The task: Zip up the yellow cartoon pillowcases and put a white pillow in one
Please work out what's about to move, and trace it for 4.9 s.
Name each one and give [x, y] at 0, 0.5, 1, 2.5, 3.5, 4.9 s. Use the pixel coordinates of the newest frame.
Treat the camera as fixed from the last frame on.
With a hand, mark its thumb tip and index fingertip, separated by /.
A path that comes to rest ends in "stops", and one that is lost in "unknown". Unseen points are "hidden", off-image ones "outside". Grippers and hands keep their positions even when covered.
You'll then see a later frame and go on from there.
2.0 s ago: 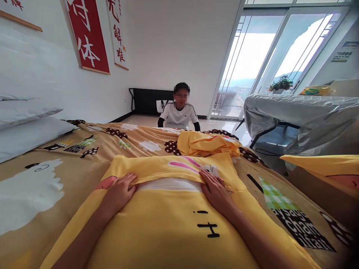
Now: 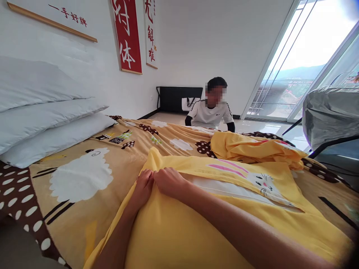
pillow in yellow bunny pillowcase: [210, 226] [210, 227] [212, 226] [220, 229] [213, 223] [210, 221]
left hand: [154, 173]/[153, 182] [152, 172]/[151, 180] [153, 173]/[151, 179] [252, 184]/[247, 190] [292, 196]/[286, 197] [290, 197]/[285, 198]

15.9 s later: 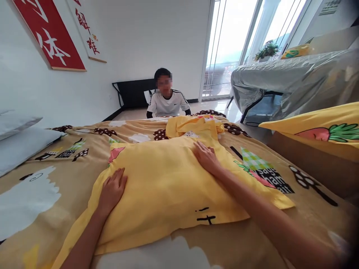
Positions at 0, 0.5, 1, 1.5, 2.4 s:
pillow in yellow bunny pillowcase: [165, 187] [167, 189] [167, 185] [170, 194] [170, 196]
left hand: [123, 176]/[123, 169] [109, 192]/[110, 182] [100, 195]/[97, 204] [71, 215]/[65, 225] unknown
right hand: [193, 153]/[191, 146] [174, 211]/[166, 195] [248, 183]/[244, 178] [266, 189]/[271, 193] [250, 189]/[244, 178]

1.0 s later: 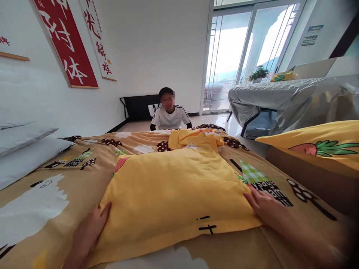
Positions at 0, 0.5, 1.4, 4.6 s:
pillow in yellow bunny pillowcase: [171, 194] [174, 203] [173, 207] [173, 207]
left hand: [108, 203]/[103, 213] [80, 222]/[72, 233] unknown
right hand: [249, 195]/[245, 190] [265, 201]/[271, 206] [250, 200]/[244, 190] [199, 157]/[199, 151]

